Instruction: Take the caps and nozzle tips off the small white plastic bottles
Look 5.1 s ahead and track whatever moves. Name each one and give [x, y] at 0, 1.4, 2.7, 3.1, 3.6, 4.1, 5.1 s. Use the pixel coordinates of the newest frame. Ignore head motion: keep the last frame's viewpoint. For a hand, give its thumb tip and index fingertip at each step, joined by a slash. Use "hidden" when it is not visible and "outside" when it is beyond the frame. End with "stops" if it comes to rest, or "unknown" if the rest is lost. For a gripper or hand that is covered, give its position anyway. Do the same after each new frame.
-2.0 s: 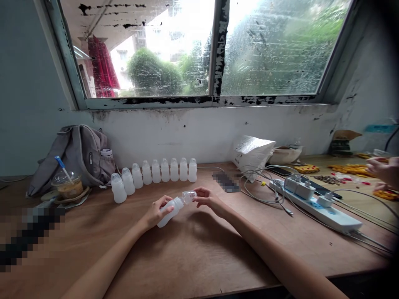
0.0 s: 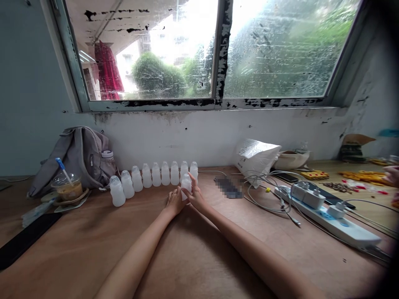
white plastic baby bottle: [186, 187] [202, 176] stops
clear bottle cap: [186, 177] [204, 168] stops
white plastic baby bottle: [117, 192] [117, 192] [117, 192] [117, 192] [117, 192] [119, 192] [186, 209]
clear bottle cap: [115, 180] [115, 180] [115, 180] [115, 180] [115, 180] [117, 181] [193, 197]
right hand: [183, 189]/[187, 176] [199, 184]/[211, 179] [201, 193]/[213, 189] [202, 193]/[208, 192] [206, 191]/[202, 188] [204, 191]/[199, 189] [191, 189]/[197, 202]

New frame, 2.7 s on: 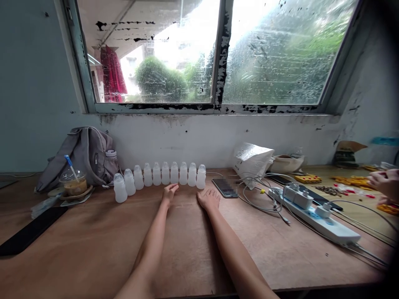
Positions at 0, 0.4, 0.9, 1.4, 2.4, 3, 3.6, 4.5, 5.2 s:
white plastic baby bottle: [120, 189] [120, 189] [120, 189] [122, 188] [184, 204] [175, 219] [168, 226] [173, 199] [177, 215]
clear bottle cap: [118, 178] [118, 178] [118, 178] [121, 177] [191, 193] [188, 199] [197, 187] [203, 194] [203, 194]
white screw collar ring: hidden hidden hidden hidden hidden hidden [181, 213] [177, 193] [182, 201]
clear silicone nozzle tip: hidden hidden hidden hidden hidden hidden [186, 209] [180, 188] [180, 187]
left hand: [179, 186]/[180, 184] [172, 185]/[176, 187] [157, 184]/[158, 184] [130, 185]/[122, 184] [186, 211]/[186, 198] [185, 216]/[189, 212] [175, 218]/[183, 225] [180, 202]/[176, 194] [184, 210]/[187, 209]
right hand: [199, 192]/[211, 188] [200, 192]/[206, 191] [204, 189]/[200, 187] [201, 189]/[197, 187] [189, 186]/[194, 198] [187, 186]/[191, 198] [199, 177]/[196, 184] [181, 187]/[182, 192] [178, 189]/[185, 198]

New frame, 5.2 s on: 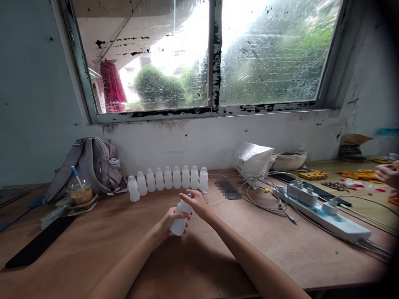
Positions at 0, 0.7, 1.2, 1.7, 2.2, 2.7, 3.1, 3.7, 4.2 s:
white plastic baby bottle: [180, 219] [175, 214] [173, 210] [120, 197] [124, 197] stops
white screw collar ring: [185, 206] [180, 197] [185, 193] [187, 200] [187, 209] [182, 206] [175, 208] [173, 209] [167, 205]
clear silicone nozzle tip: [182, 192] [181, 191] [189, 190] [189, 196] [187, 205] [182, 204] [178, 206] [176, 207] [181, 203]
left hand: [187, 214]/[190, 214] [179, 207]/[185, 208] [178, 202]/[178, 202] [129, 196]/[119, 195] [132, 197]/[118, 193] [168, 203]/[167, 191] [181, 213]/[180, 201] [179, 214]/[179, 203] [170, 209]/[168, 200]
right hand: [181, 194]/[187, 202] [188, 189]/[189, 195] [192, 186]/[188, 187] [189, 192]/[187, 194] [185, 205]/[185, 202] [182, 203]/[182, 204] [180, 204]/[179, 207] [180, 206]/[175, 205] [184, 206]/[178, 196]

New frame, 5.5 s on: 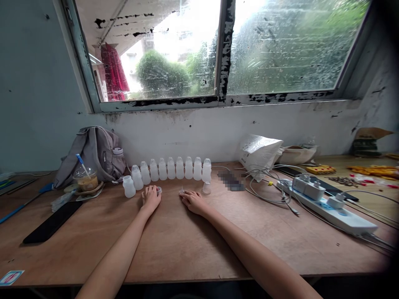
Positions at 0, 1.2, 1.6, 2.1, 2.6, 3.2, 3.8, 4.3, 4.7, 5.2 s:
white plastic baby bottle: [137, 178] [137, 178] [140, 179] [167, 190] [182, 201] [184, 202] stops
clear bottle cap: [135, 168] hidden [137, 168] [165, 176] [182, 187] [184, 187] [184, 185] [196, 171] [202, 185] hidden
left hand: [160, 193]/[158, 191] [146, 174]/[140, 166] [142, 172]/[135, 165] [169, 184]/[165, 171] [184, 202]/[183, 194] [187, 204]/[184, 190] [188, 204]/[185, 192] [188, 204]/[185, 196] [188, 205]/[184, 196] [190, 209]/[184, 194]
right hand: [183, 199]/[179, 194] [190, 187]/[188, 187] [200, 182]/[196, 182] [196, 181]/[192, 179] [179, 189]/[183, 187] [179, 187]/[185, 188] [178, 187]/[189, 189] [194, 173]/[193, 166] [200, 184]/[200, 180] [187, 186]/[186, 186]

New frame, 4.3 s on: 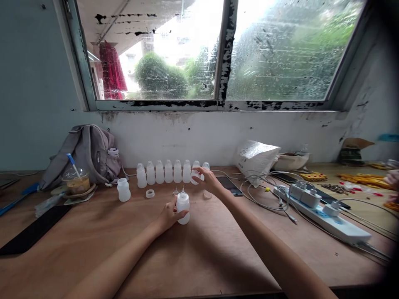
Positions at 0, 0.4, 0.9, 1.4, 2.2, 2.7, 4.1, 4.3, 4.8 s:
white plastic baby bottle: [183, 209] [183, 209] [184, 210] [182, 219] [175, 215] [175, 216] [135, 181] [136, 183] [137, 185]
clear bottle cap: [196, 175] [200, 190] hidden hidden hidden hidden [203, 191] stops
white screw collar ring: [183, 198] [184, 197] [185, 198] [187, 200] [184, 197] [185, 198] [189, 203] [188, 206] [186, 206]
clear silicone nozzle tip: [183, 192] [184, 192] [186, 193] [189, 194] [188, 191] [188, 192] [189, 198] [189, 201] [187, 203]
left hand: [187, 210]/[184, 201] [187, 211]/[183, 202] [189, 215]/[183, 199] [191, 218]/[188, 213] [176, 206]/[187, 208] [177, 206]/[187, 207] [140, 179]/[133, 170] [140, 181]/[134, 171] [143, 182]/[138, 169]
right hand: [194, 177]/[192, 170] [199, 189]/[199, 185] [187, 192]/[185, 192] [182, 194]/[190, 204] [192, 184]/[192, 191] [190, 186]/[190, 192] [189, 195]/[188, 197] [188, 199]/[187, 200] [185, 203]/[186, 201]

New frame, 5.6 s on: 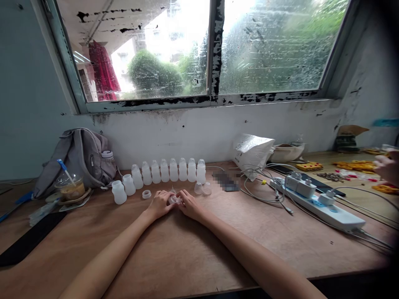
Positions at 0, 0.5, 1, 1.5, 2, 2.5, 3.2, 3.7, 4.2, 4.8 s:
white screw collar ring: [173, 200] [154, 193] stops
clear silicone nozzle tip: [178, 200] [180, 193] [174, 191] stops
white plastic baby bottle: [137, 177] [137, 177] [137, 177] [137, 177] [139, 175] [172, 194] [181, 199] [182, 208] stops
clear bottle cap: [135, 167] [135, 167] [135, 167] [135, 167] [137, 167] [169, 182] [179, 178] [182, 182] [200, 174] hidden
left hand: [176, 204]/[176, 196] [156, 194]/[156, 187] [154, 194]/[157, 190] [151, 188]/[153, 181] [145, 170]/[143, 165] [175, 185]/[169, 177] [188, 196]/[185, 189] [185, 198]/[189, 197] stops
right hand: [182, 203]/[177, 198] [183, 194]/[181, 191] [176, 191]/[175, 187] [180, 191]/[175, 186] [183, 190]/[177, 185] [185, 185]/[180, 183] [171, 170]/[171, 181] [181, 163]/[180, 170] [200, 163]/[199, 162] [186, 184]/[185, 180]

